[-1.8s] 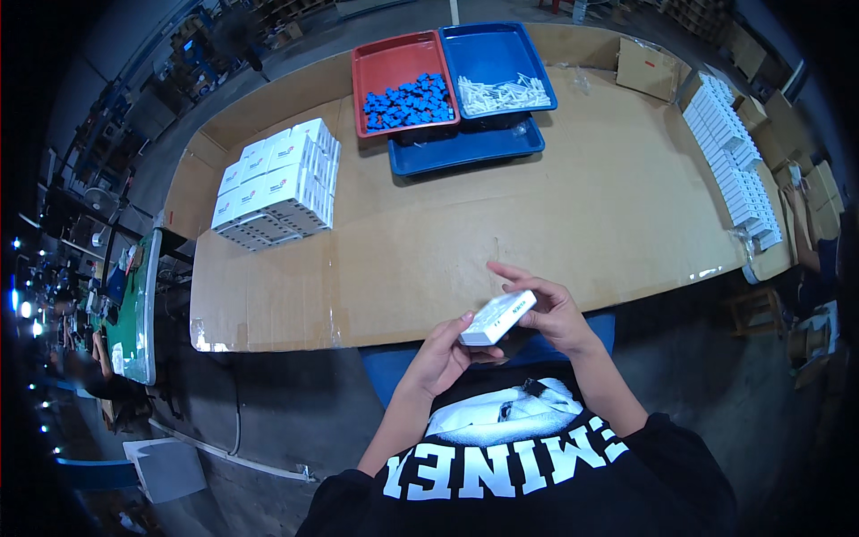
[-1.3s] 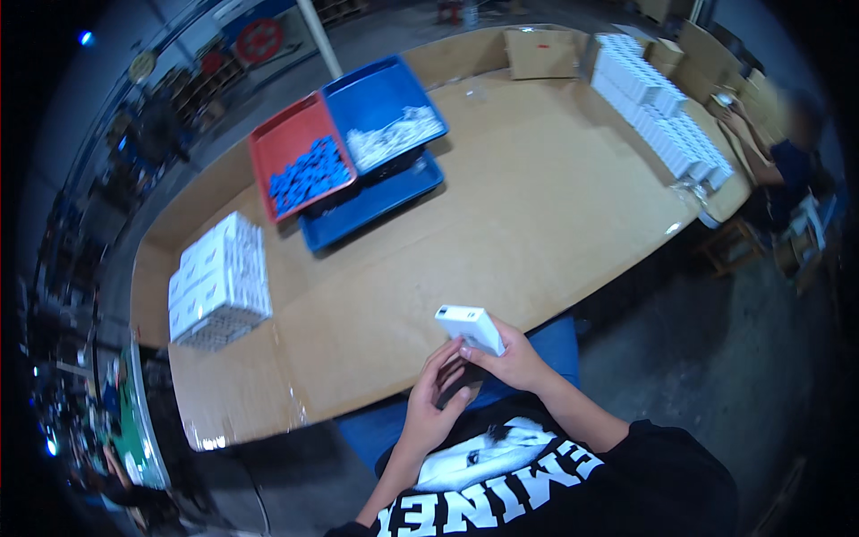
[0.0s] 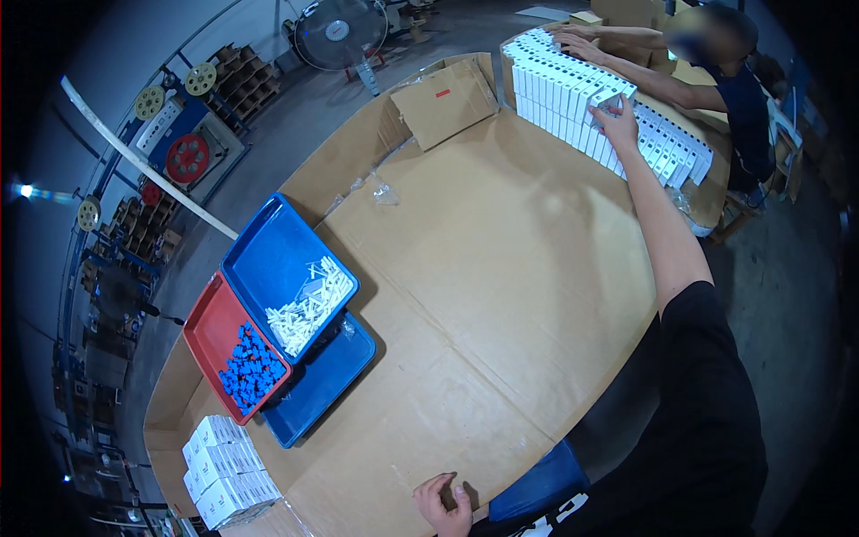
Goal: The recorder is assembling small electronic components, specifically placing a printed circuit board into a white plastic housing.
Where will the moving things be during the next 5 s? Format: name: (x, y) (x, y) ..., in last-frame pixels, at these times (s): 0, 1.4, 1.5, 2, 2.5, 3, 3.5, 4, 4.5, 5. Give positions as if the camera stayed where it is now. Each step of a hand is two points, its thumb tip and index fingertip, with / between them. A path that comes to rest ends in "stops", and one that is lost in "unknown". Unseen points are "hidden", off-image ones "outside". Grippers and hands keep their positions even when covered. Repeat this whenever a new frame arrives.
small white plastic device housing: hidden (184, 458) (184, 458) (184, 458) (184, 458) (184, 450) (187, 446) (180, 444) (149, 457) (205, 510)
left hand: (461, 486)/(451, 479) (456, 481)/(447, 471) (443, 489)/(434, 477) outside outside outside outside outside outside outside
right hand: (589, 109)/(620, 96) (534, 404)/(527, 395) (514, 452)/(507, 444) (417, 497)/(404, 492) (198, 436)/(196, 429) (186, 439)/(185, 421) (189, 438)/(192, 416) (182, 436)/(187, 415) (150, 434)/(141, 423) (200, 471)/(186, 450)

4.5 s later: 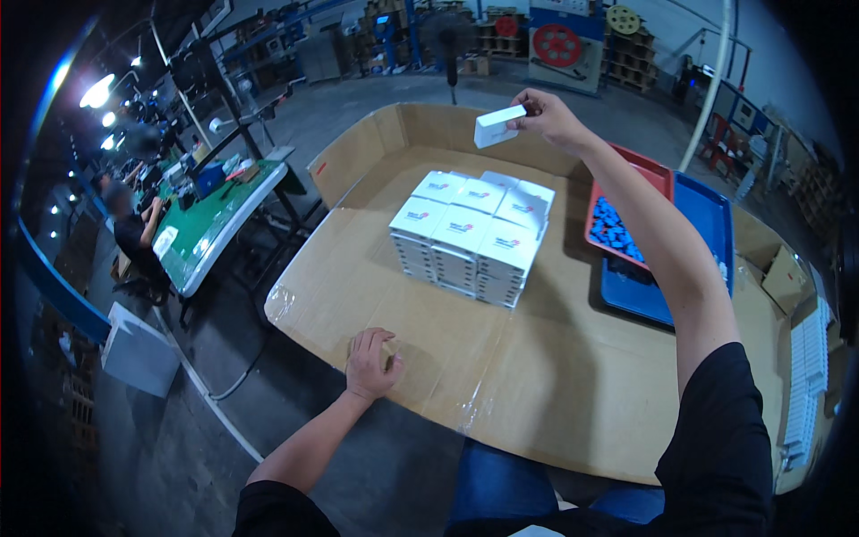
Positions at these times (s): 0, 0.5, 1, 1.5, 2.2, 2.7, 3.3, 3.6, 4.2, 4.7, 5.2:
small white plastic device housing: (499, 126) (637, 255) (654, 402) (660, 435) (647, 440) (641, 439) (627, 428) (618, 425) (622, 425) (620, 429) (629, 426)
left hand: (396, 357)/(390, 337) (392, 349)/(383, 329) (406, 339)/(402, 325) (654, 433)/(654, 422) (639, 423)/(642, 427) (628, 425)/(633, 422) (614, 417)/(615, 410) (618, 421)/(607, 391) (622, 427)/(612, 394) (622, 430)/(609, 396) (635, 447)/(616, 394)
right hand: (508, 124)/(511, 110) (643, 232)/(636, 205) (666, 386)/(663, 366) (662, 426)/(671, 405) (631, 465)/(651, 419) (643, 466)/(645, 421) (641, 454)/(637, 413) (617, 444)/(621, 416) (619, 448)/(627, 420) (618, 449)/(626, 422) (635, 429)/(617, 415)

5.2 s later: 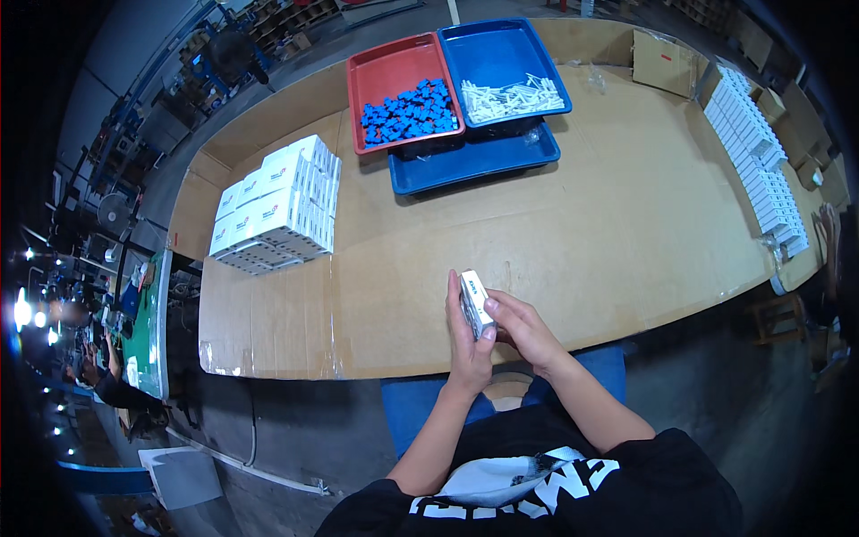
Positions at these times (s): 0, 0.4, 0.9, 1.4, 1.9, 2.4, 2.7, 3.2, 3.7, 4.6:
small white plastic device housing: (476, 303) (462, 324) (458, 335) (458, 336) (468, 307) (499, 321) (502, 321) (499, 324) (497, 325) (468, 313)
left hand: (492, 324)/(451, 276) (480, 347)/(440, 287) (455, 353)/(444, 302) (451, 359)/(446, 304) (466, 328)/(452, 281) (472, 304)/(505, 297) (474, 304)/(509, 297) (474, 308)/(507, 302) (473, 310)/(504, 303) (456, 307)/(453, 289)
right hand: (488, 303)/(473, 294) (465, 332)/(463, 298) (464, 342)/(458, 309) (468, 340)/(459, 311) (490, 312)/(478, 289) (490, 359)/(490, 290) (492, 359)/(497, 291) (489, 362)/(496, 298) (490, 361)/(495, 301) (487, 347)/(477, 300)

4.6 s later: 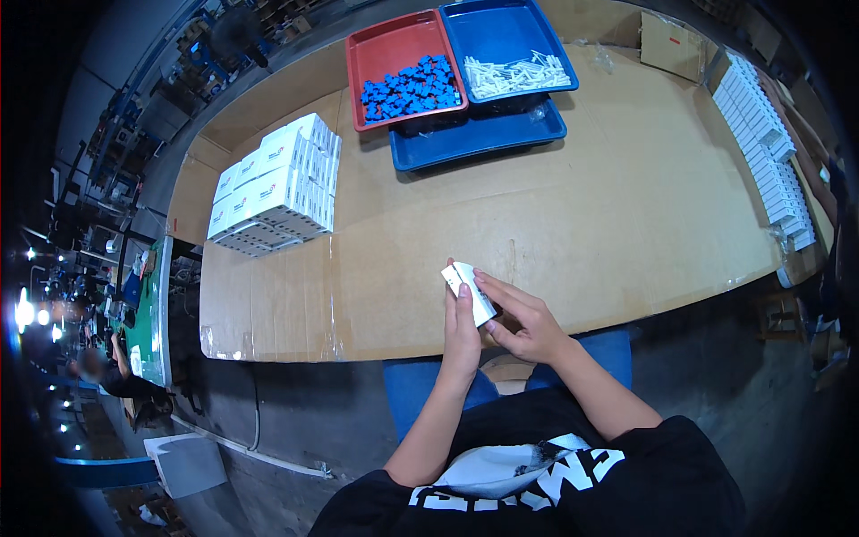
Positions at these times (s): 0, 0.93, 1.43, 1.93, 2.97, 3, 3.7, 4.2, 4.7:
small white plastic device housing: (470, 293) (469, 292) (468, 295) (467, 291) (475, 284) (476, 284) (467, 298) (476, 306) (469, 318)
left hand: (458, 286)/(455, 269) (457, 283)/(479, 286) (456, 288)/(478, 291) (458, 285)/(459, 264) (466, 295)/(463, 253) (467, 296)/(464, 254) (460, 309)/(448, 255) (504, 325)/(459, 264) (463, 339)/(459, 282)
right hand: (490, 328)/(480, 280) (488, 319)/(481, 285) (487, 322)/(482, 289) (492, 305)/(480, 279) (483, 322)/(484, 280) (485, 322)/(486, 280) (497, 305)/(482, 279) (479, 314)/(479, 281) (475, 330)/(474, 290)

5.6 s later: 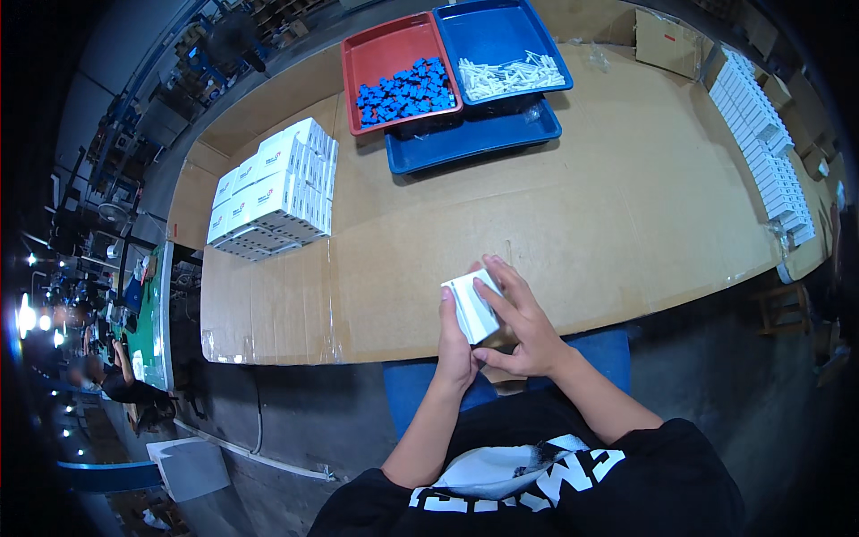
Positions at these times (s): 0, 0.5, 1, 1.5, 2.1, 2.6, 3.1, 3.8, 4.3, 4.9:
small white plastic device housing: (474, 306) (498, 315) (498, 316) (484, 299) (471, 293) (469, 297) (473, 299) (472, 290) (470, 295) (470, 305)
left hand: (441, 288)/(474, 270) (469, 291)/(505, 287) (469, 293)/(503, 289) (480, 295)/(461, 269) (468, 292)/(476, 278) (459, 293)/(481, 295) (469, 296)/(456, 266) (460, 293)/(459, 259) (454, 310)/(458, 266) (454, 318)/(459, 271)
right hand: (476, 352)/(476, 283) (486, 355)/(493, 290) (491, 355)/(493, 291) (521, 296)/(491, 267) (489, 322)/(486, 286) (488, 325)/(484, 292) (500, 303)/(489, 277) (481, 322)/(481, 281) (479, 333)/(480, 288) (484, 334)/(483, 294)

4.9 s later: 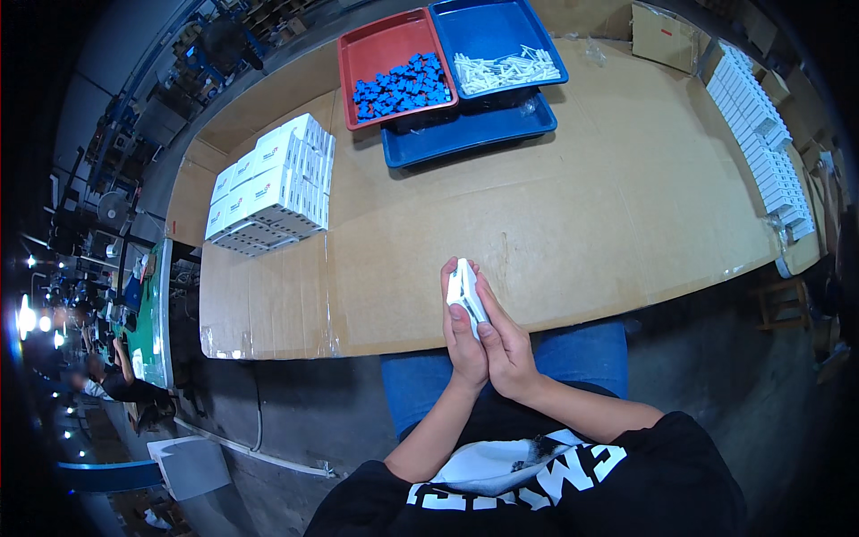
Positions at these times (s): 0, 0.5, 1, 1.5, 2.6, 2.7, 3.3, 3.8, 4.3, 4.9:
small white plastic device housing: (466, 295) (470, 294) (464, 313) (469, 290) (506, 314) (506, 313) (474, 288) stops
left hand: (449, 308)/(455, 262) (487, 320)/(451, 256) (465, 336)/(451, 278) (493, 324)/(442, 259) (472, 285)/(513, 283) (472, 285)/(514, 283) (460, 283)/(468, 263) (468, 286)/(475, 271) (471, 288)/(477, 275) (462, 288)/(483, 285)
right hand: (480, 325)/(479, 285) (480, 297)/(469, 279) (471, 321)/(467, 286) (494, 292)/(474, 276) (496, 351)/(494, 294) (497, 352)/(495, 291) (497, 324)/(488, 275) (494, 321)/(488, 280) stops

